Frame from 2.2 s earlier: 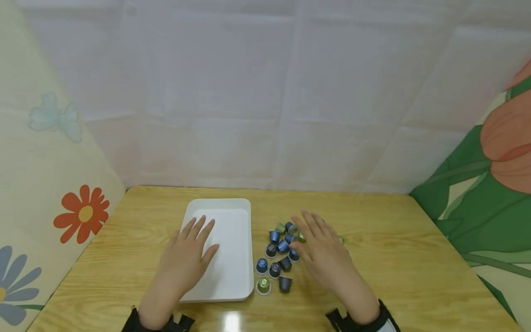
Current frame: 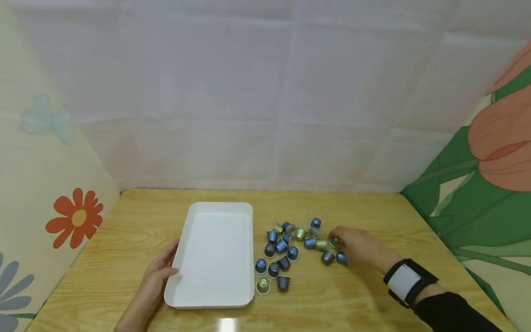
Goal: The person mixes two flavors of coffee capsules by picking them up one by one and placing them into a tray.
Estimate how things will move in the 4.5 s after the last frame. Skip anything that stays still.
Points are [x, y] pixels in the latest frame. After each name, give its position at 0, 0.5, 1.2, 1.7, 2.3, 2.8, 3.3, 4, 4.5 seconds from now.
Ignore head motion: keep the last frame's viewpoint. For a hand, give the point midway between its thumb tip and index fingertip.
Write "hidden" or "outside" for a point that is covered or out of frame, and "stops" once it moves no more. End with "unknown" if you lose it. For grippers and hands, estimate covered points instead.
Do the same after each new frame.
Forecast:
white rectangular tray: [214, 255] [218, 260] stops
green coffee capsule: [334, 242] [333, 241] [285, 250] [253, 270] [236, 288] [234, 297] [234, 298] [238, 296] [238, 296]
right hand: [344, 245] [342, 244] [295, 252] [263, 275] [245, 293] [246, 301] [244, 301] [263, 265] [284, 252]

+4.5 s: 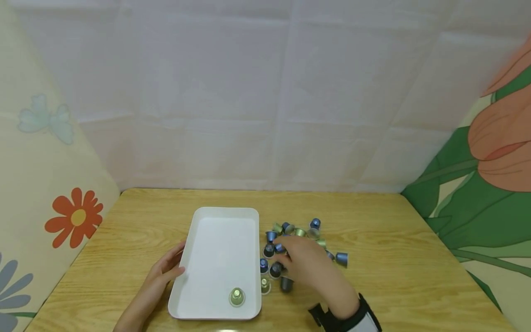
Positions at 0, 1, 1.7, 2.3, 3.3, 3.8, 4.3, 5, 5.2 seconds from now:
dark gray coffee capsule: [330, 255] hidden hidden hidden [296, 253] [270, 266] [248, 288] hidden hidden
right hand: [283, 252] [328, 247] [334, 260] [334, 258] [301, 253] [277, 266] [257, 289] [251, 305] [252, 306]

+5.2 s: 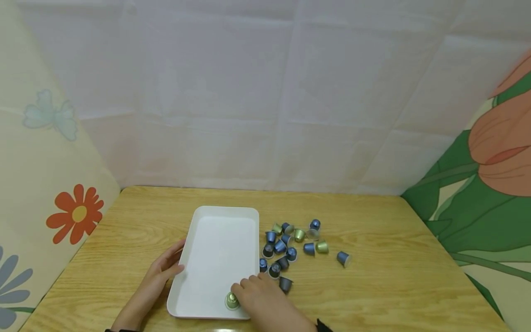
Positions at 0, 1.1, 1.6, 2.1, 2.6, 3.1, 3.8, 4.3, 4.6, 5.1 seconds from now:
dark gray coffee capsule: [285, 285] [285, 285] [285, 285] [284, 284] [283, 283] [283, 281] [285, 275] [278, 269] [268, 273] [242, 290]
right hand: [250, 306] [269, 277] [283, 272] [295, 282] [294, 286] [296, 289] [299, 282] [290, 273] [280, 276] [253, 298]

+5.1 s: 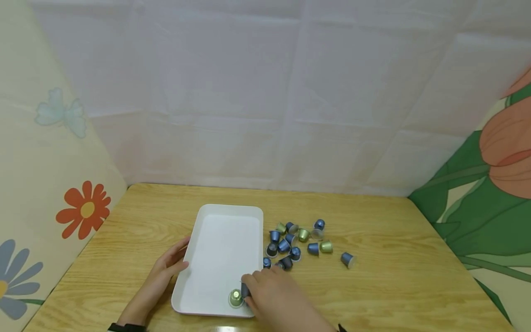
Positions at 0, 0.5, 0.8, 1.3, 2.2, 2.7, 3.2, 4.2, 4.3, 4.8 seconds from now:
dark gray coffee capsule: [246, 289] [226, 306] [225, 305] [212, 304] stops
right hand: [256, 297] [238, 312] [237, 311] [235, 312] [265, 269] [284, 256] [293, 255] [294, 260] stops

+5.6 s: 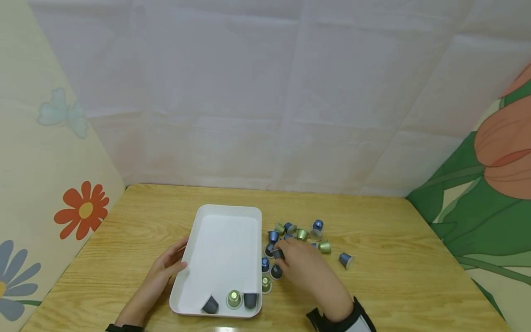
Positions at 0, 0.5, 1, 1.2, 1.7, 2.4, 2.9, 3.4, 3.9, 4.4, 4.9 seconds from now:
dark gray coffee capsule: [278, 255] [261, 265] [246, 280] [238, 289] [224, 305] stops
right hand: [286, 257] [270, 266] [254, 283] [248, 292] [233, 309] [234, 306] [242, 288] [269, 252] [286, 240] [302, 237] [301, 250]

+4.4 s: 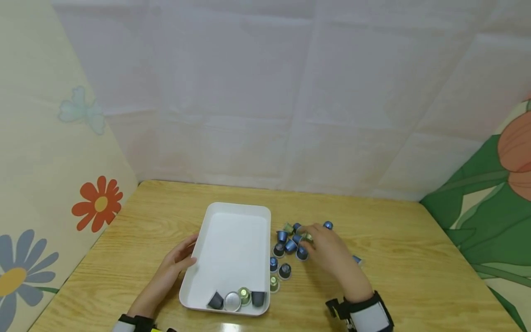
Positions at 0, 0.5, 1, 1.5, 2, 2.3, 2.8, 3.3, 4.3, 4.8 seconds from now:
blue coffee capsule: [302, 253] [302, 254] [303, 254] [303, 254] [299, 249] [292, 248] [278, 250] [264, 262] [247, 280] [247, 282]
right hand: [311, 238] [310, 251] [309, 257] [310, 257] [307, 250] [301, 246] [284, 251] [269, 263] [253, 285] [254, 283]

